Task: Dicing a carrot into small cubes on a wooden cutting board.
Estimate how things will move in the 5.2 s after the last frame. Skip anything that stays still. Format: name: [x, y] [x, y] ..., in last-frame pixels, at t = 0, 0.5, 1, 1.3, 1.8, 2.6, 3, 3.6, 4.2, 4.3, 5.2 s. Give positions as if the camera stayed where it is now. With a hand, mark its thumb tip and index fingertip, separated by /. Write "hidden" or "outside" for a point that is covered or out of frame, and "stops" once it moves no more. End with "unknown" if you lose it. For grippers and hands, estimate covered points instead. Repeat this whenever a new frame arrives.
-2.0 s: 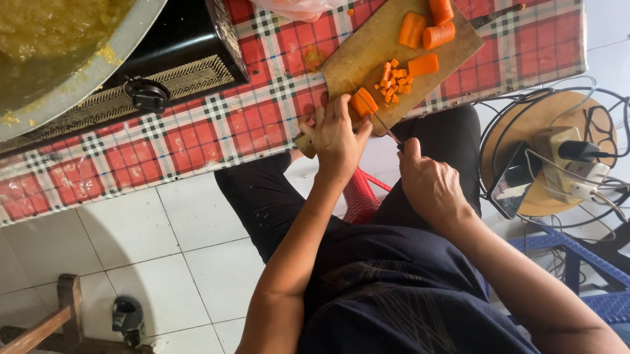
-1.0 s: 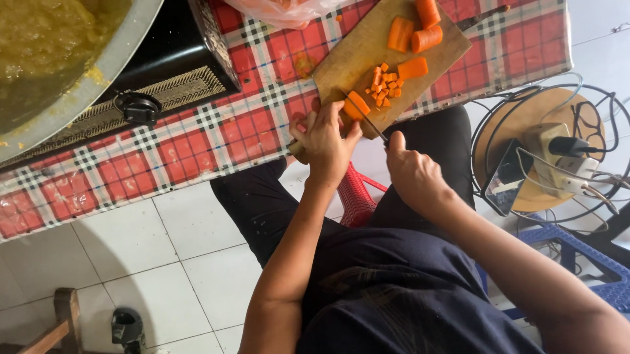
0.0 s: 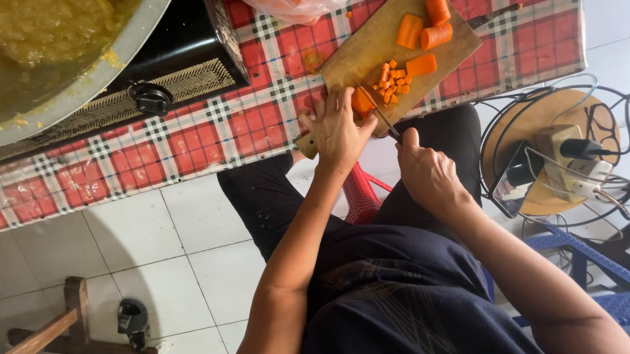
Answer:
kitchen knife with black handle: [385, 120] [381, 115] [380, 115] [382, 122] [381, 128] [385, 133] [383, 133] [395, 112] [410, 115] [409, 114] [395, 122]
carrot piece cut into sticks: [362, 102] [361, 101] [359, 102] [363, 98] [362, 99] [362, 101] [363, 101] [363, 100] [361, 80] [359, 81] [364, 106]
left hand: [372, 114]/[352, 91] [371, 112]/[355, 92] [369, 111]/[350, 92] [362, 117]/[343, 98] [366, 116]/[343, 100] [363, 119]/[344, 101] [365, 117]/[345, 102] [355, 113]/[354, 85] [361, 88]/[356, 67] [363, 91]/[352, 66] [362, 121]/[352, 105]
right hand: [397, 148]/[409, 153] [396, 147]/[405, 146] [396, 146]/[408, 149] [395, 151]/[406, 154] [392, 152]/[403, 155] [396, 156]/[407, 160] [393, 155]/[404, 158] [407, 149]/[420, 149] [423, 154]/[434, 155] [421, 155]/[433, 156] [408, 158]/[420, 164]

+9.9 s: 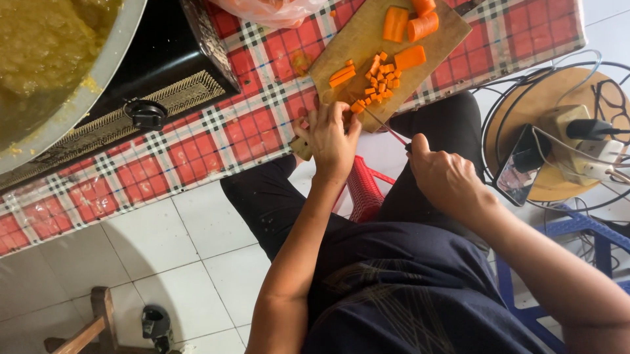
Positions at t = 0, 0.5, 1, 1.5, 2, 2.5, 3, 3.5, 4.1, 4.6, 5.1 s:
kitchen knife with black handle: [388, 128] [390, 123] [389, 133] [381, 123] [386, 133] [397, 100] [424, 111] [399, 119] [383, 118] [384, 121] [385, 124]
pair of carrot sticks: [343, 76] [343, 76] [343, 76] [343, 76] [348, 75] [340, 100] [341, 100] [343, 101] stops
left hand: [356, 116]/[348, 110] [355, 115]/[347, 109] [358, 117]/[347, 110] [356, 114]/[348, 109] [345, 88]/[339, 71] [339, 110]/[331, 101] [369, 71]/[367, 68] [341, 112]/[335, 100] [344, 114]/[336, 108] [341, 117]/[332, 113] [343, 118]/[333, 115]
right hand: [411, 158]/[423, 158] [408, 150]/[419, 149] [409, 159]/[418, 157] [403, 152]/[415, 150] [412, 159]/[421, 158] [417, 126]/[429, 123] [442, 149]/[456, 151] [418, 148]/[430, 146] [401, 144]/[412, 146] [402, 148]/[413, 146] [403, 149]/[413, 147]

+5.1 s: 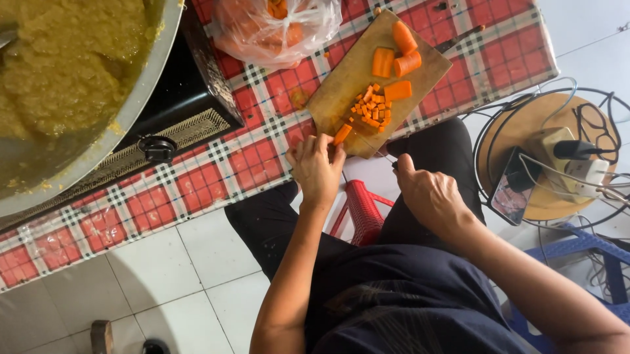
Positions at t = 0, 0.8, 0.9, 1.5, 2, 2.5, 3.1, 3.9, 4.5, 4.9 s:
kitchen knife with black handle: [381, 151] [376, 151] [373, 151] [374, 143] [377, 147] [372, 145] [376, 152] [372, 155] [376, 131] [386, 161]
left hand: [341, 146]/[331, 144] [339, 145]/[332, 144] [340, 145]/[333, 144] [341, 142]/[333, 142] [346, 145]/[335, 135] [344, 144]/[338, 139] [342, 144]/[336, 139] [342, 141]/[336, 138] [350, 130]/[345, 131] [409, 106]/[402, 92]
right hand: [399, 175]/[408, 173] [395, 175]/[405, 174] [394, 176]/[404, 175] [395, 170]/[404, 167] [398, 172]/[406, 172] [395, 170]/[403, 169] [397, 175]/[406, 174] [392, 177]/[403, 176] [397, 165]/[410, 162] [390, 168]/[402, 161]

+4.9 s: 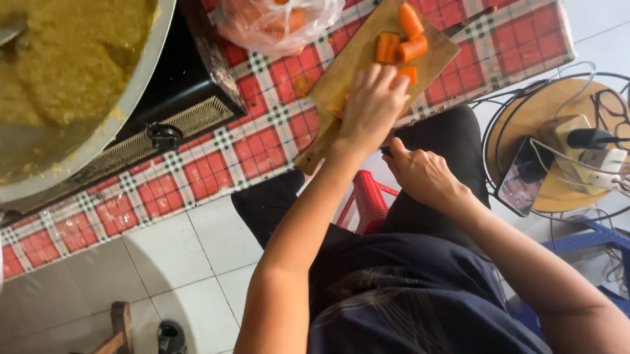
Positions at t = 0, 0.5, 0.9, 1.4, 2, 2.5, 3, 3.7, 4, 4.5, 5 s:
kitchen knife with black handle: [385, 149] [380, 125] [377, 105] [431, 83] [420, 99] [395, 106] [389, 102] [384, 97] [389, 93] [402, 87] [406, 106]
flat-sided carrot chunk: [408, 76] [371, 103] [345, 122] hidden hidden hidden hidden hidden hidden [348, 124] [348, 124]
pile of diced carrot: [377, 93] [393, 86] [393, 86] [393, 86] [396, 80] [379, 77] [363, 70] [369, 89] [372, 88] [375, 81] [375, 81]
left hand: [408, 93]/[401, 79] [407, 79]/[410, 66] [340, 118]/[333, 114] [388, 62]/[363, 46] [389, 118]/[362, 53] [381, 96]/[362, 65] [376, 83]/[362, 67] [368, 60]/[361, 66] [363, 55]/[362, 68] outside outside
right hand: [389, 157]/[401, 150] [394, 149]/[402, 135] [397, 131]/[409, 123] [441, 124]/[454, 126] [434, 139]/[447, 144] [401, 139]/[411, 139] [392, 130]/[401, 128] [392, 132]/[402, 133] [388, 129]/[400, 123] [408, 133]/[413, 136] [417, 149]/[424, 148]

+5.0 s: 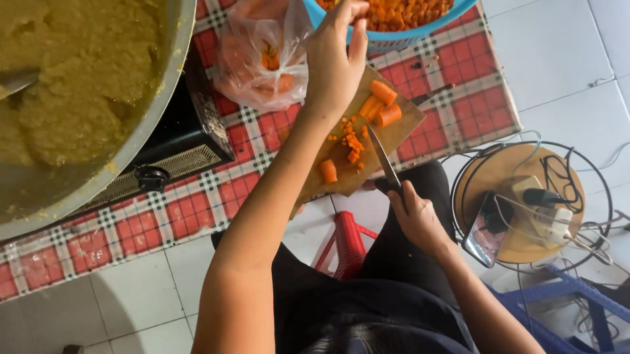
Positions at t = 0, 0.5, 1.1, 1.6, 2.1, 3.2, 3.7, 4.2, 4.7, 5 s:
kitchen knife with black handle: [383, 158] [377, 159] [369, 156] [356, 156] [393, 64] [392, 164] [356, 163] [338, 181] stops
pile of diced carrot: [351, 141] [353, 144] [348, 125] [333, 124] [366, 24] hidden hidden hidden hidden hidden
left hand: [361, 23]/[365, 5] [355, 168]/[332, 111] [360, 138]/[342, 121] [347, 128]/[331, 119] outside/[377, 3] [361, 148]/[350, 143] [331, 181]/[312, 162] [330, 174]/[310, 165] stops
right hand: [393, 199]/[400, 199] [384, 192]/[391, 194] [369, 180]/[375, 181] [357, 181]/[368, 183] [396, 107]/[398, 107] [399, 204]/[407, 203] [371, 194]/[385, 193] [357, 213]/[367, 210] stops

